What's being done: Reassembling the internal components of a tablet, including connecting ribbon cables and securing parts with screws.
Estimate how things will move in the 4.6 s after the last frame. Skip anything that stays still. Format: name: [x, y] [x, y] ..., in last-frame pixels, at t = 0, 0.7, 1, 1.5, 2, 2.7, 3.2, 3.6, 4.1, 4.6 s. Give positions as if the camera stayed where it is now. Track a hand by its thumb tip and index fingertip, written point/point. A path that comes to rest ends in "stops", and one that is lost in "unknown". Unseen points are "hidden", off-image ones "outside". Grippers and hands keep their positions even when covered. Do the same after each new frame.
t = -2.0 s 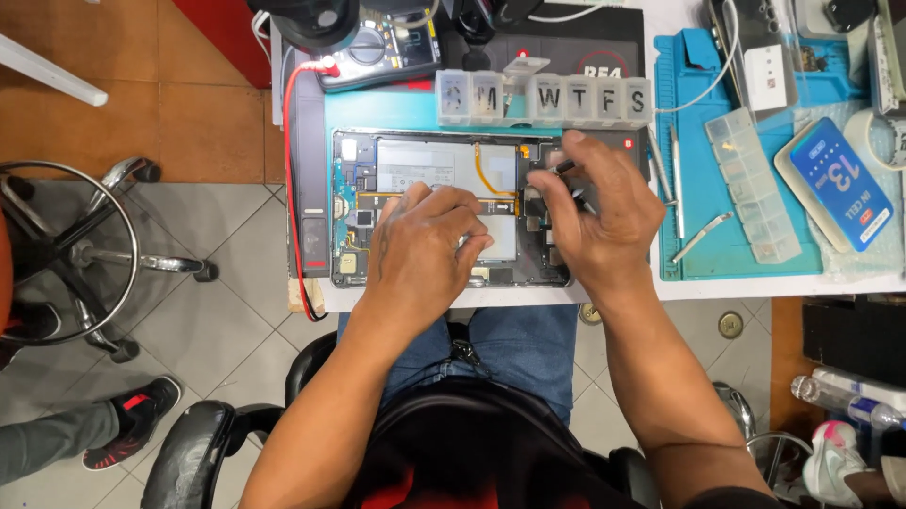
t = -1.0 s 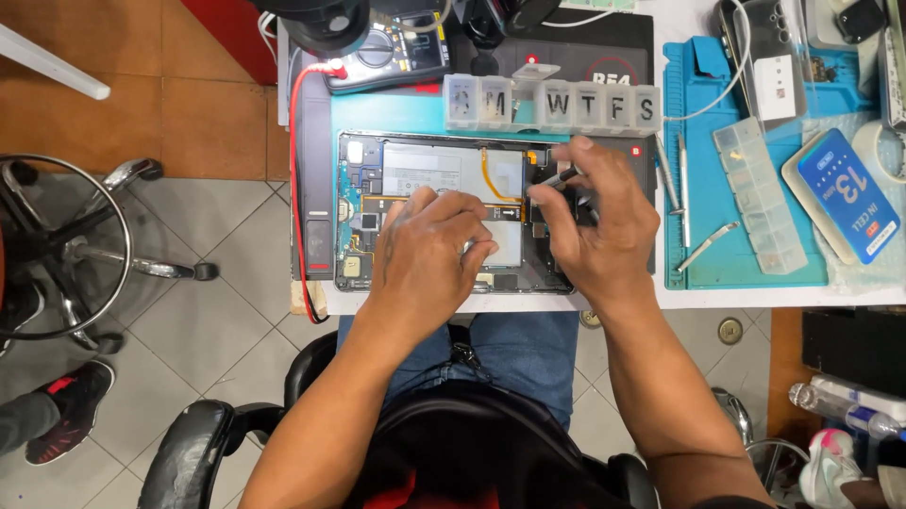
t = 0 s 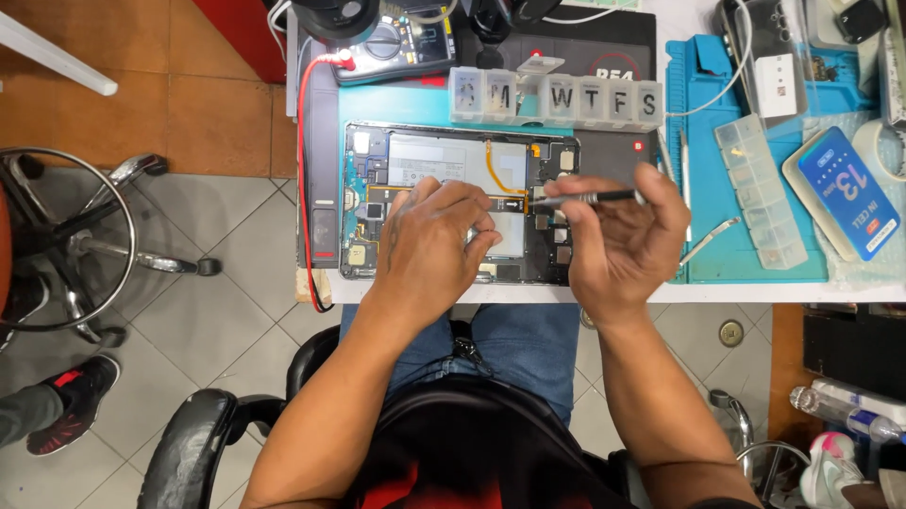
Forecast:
black and silver precision screwdriver: [587, 198] [558, 222] [561, 222] [611, 162] [601, 164] [587, 168] [593, 169] [570, 172] [581, 169] [580, 163]
right hand: [571, 202]/[645, 162] [539, 231]/[588, 197] [548, 230]/[608, 196] [600, 159]/[670, 120] [587, 162]/[650, 122] [568, 169]/[609, 129] [584, 171]/[630, 130] [568, 179]/[585, 141] [568, 169]/[604, 137] [575, 165]/[596, 128]

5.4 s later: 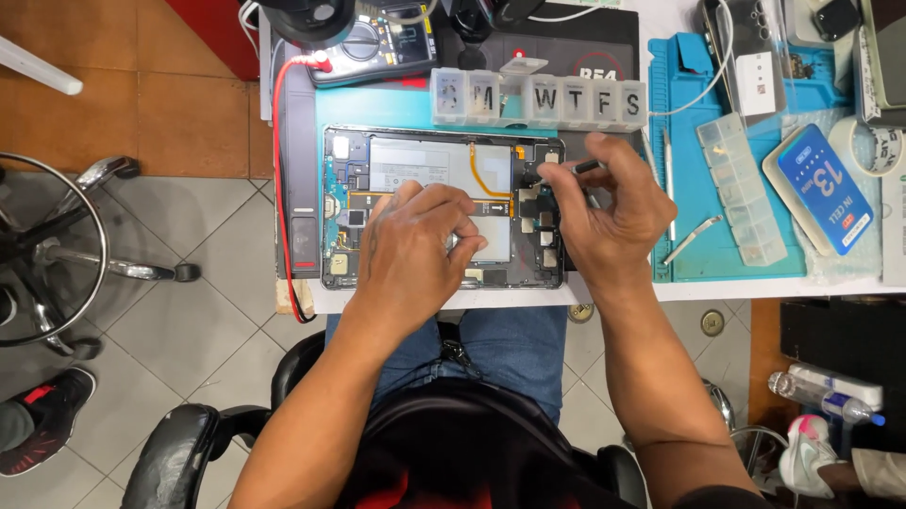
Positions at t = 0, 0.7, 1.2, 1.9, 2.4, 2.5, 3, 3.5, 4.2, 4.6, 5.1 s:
black and silver precision screwdriver: [575, 170] [549, 231] [542, 231] [542, 234] [546, 232] [546, 231] [547, 231] [592, 158] [572, 153] [572, 152] [564, 145]
right hand: [551, 170]/[597, 138] [544, 239]/[593, 211] [535, 237]/[580, 210] [537, 240]/[581, 213] [543, 236]/[588, 212] [543, 238]/[588, 213] [545, 236]/[590, 211] [588, 163]/[644, 117] [569, 156]/[609, 112] [547, 151]/[597, 112] [561, 146]/[581, 106]

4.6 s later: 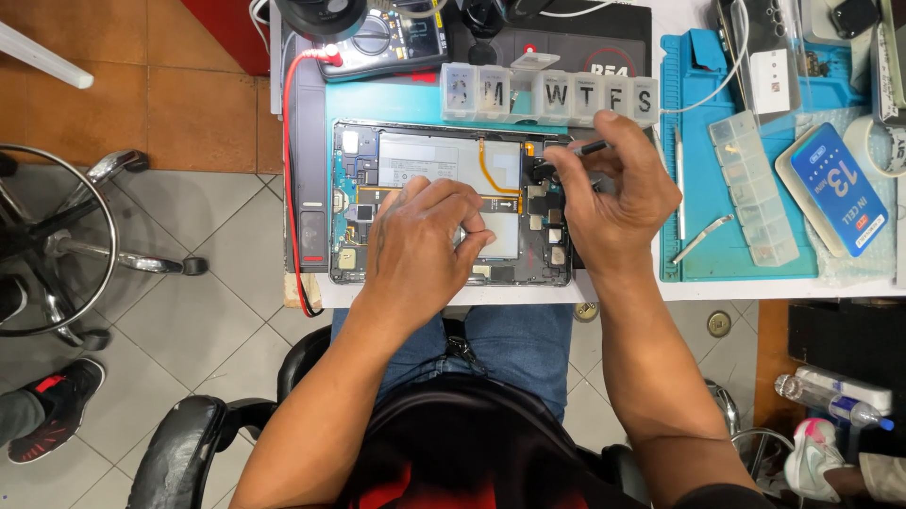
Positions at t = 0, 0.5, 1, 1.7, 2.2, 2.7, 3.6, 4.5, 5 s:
black and silver precision screwdriver: [583, 150] [575, 143] [580, 152] [581, 147] [574, 146] [622, 194] [550, 243] [621, 219] [635, 161]
left hand: [481, 231]/[477, 237] [480, 231]/[477, 237] [481, 231]/[476, 237] [483, 232]/[479, 235] [482, 231]/[479, 234] [484, 231]/[477, 236] [483, 234]/[480, 233] [489, 236]/[486, 221] [488, 239]/[485, 217]
right hand: [558, 149]/[609, 110] [573, 144]/[594, 104] [552, 150]/[594, 127] [554, 140]/[598, 112] [563, 145]/[592, 105] [622, 198]/[701, 162] [545, 247]/[591, 237] [623, 220]/[690, 198] [637, 163]/[697, 124]

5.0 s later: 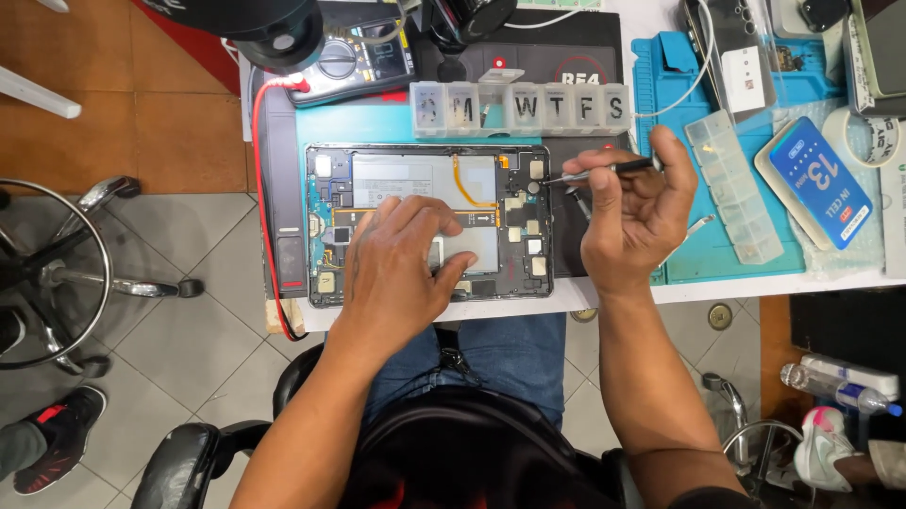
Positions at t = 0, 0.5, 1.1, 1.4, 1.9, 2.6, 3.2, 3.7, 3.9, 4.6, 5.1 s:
black and silver precision screwdriver: [603, 170] [604, 166] [602, 161] [592, 161] [588, 161] [578, 159] [585, 161] [582, 107] [527, 97] [537, 104] [568, 179]
left hand: [463, 255]/[457, 234] [463, 255]/[456, 234] [464, 255]/[456, 234] [464, 256]/[457, 235] [463, 258]/[455, 236] [464, 257]/[456, 235] [464, 257]/[457, 237] [466, 255]/[453, 237] [455, 248]/[454, 236] [462, 250]/[452, 236] [454, 236]/[443, 213]
right hand: [605, 172]/[661, 131] [606, 164]/[661, 126] [604, 158]/[653, 119] [577, 154]/[625, 121] [566, 154]/[612, 129] [564, 152]/[598, 119] [585, 159]/[608, 128] [581, 105]/[620, 76] [522, 96]/[544, 75] [534, 102]/[563, 83] [580, 180]/[617, 166]

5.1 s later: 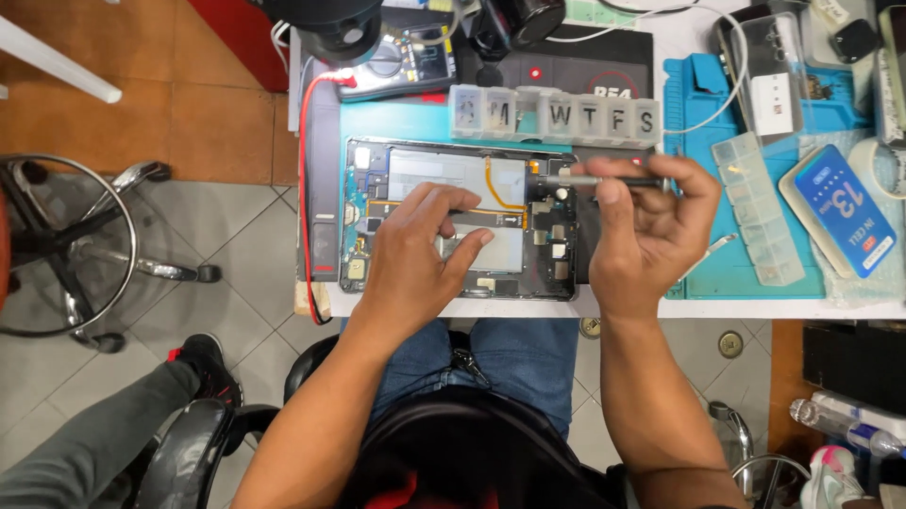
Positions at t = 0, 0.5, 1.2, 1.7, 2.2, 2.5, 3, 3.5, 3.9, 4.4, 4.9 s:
black and silver precision screwdriver: [602, 181] [562, 217] [560, 220] [636, 205] [639, 166] [636, 150] [624, 142] [615, 138] [624, 139] [610, 137] [614, 129]
left hand: [485, 231]/[476, 207] [489, 231]/[491, 211] [483, 223]/[491, 219] [491, 229]/[486, 224] [494, 235]/[489, 227] [494, 233]/[489, 228] [492, 234]/[489, 228] [493, 235]/[487, 231] [493, 233]/[487, 229] [492, 234]/[486, 228] [484, 234]/[493, 232]
right hand: [613, 182]/[651, 171] [575, 218]/[614, 200] [574, 221]/[611, 203] [642, 197]/[702, 189] [646, 169]/[684, 135] [643, 153]/[679, 119] [626, 143]/[654, 107] [613, 132]/[634, 106] [594, 129]/[639, 113] [611, 135]/[626, 101] [604, 126]/[632, 94]

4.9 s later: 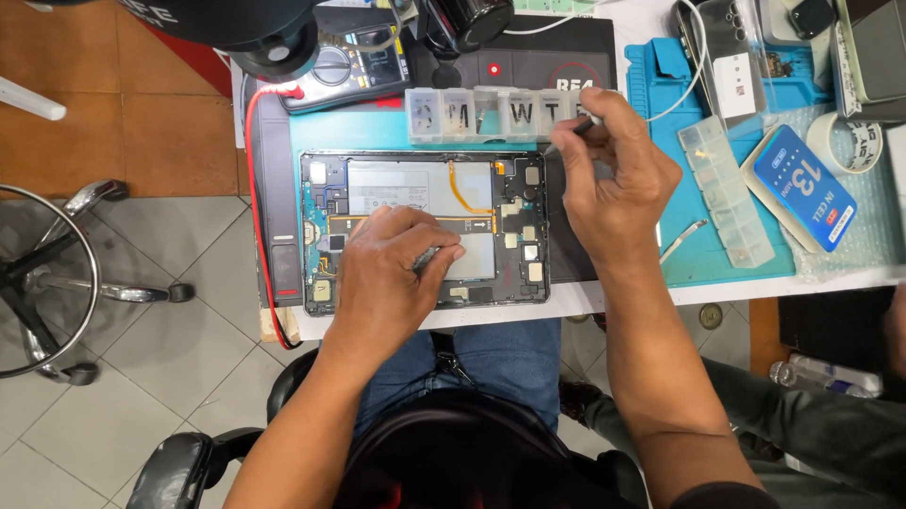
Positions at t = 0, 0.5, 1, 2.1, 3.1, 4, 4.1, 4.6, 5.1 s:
black and silver precision screwdriver: [576, 129] [567, 211] [521, 227] [523, 226] [522, 228] [534, 220] stops
right hand: [566, 126]/[591, 92] [570, 217]/[623, 173] [525, 235]/[558, 197] [528, 232]/[559, 197] [527, 233]/[560, 198] [543, 221]/[575, 188] [547, 222]/[579, 192] stops

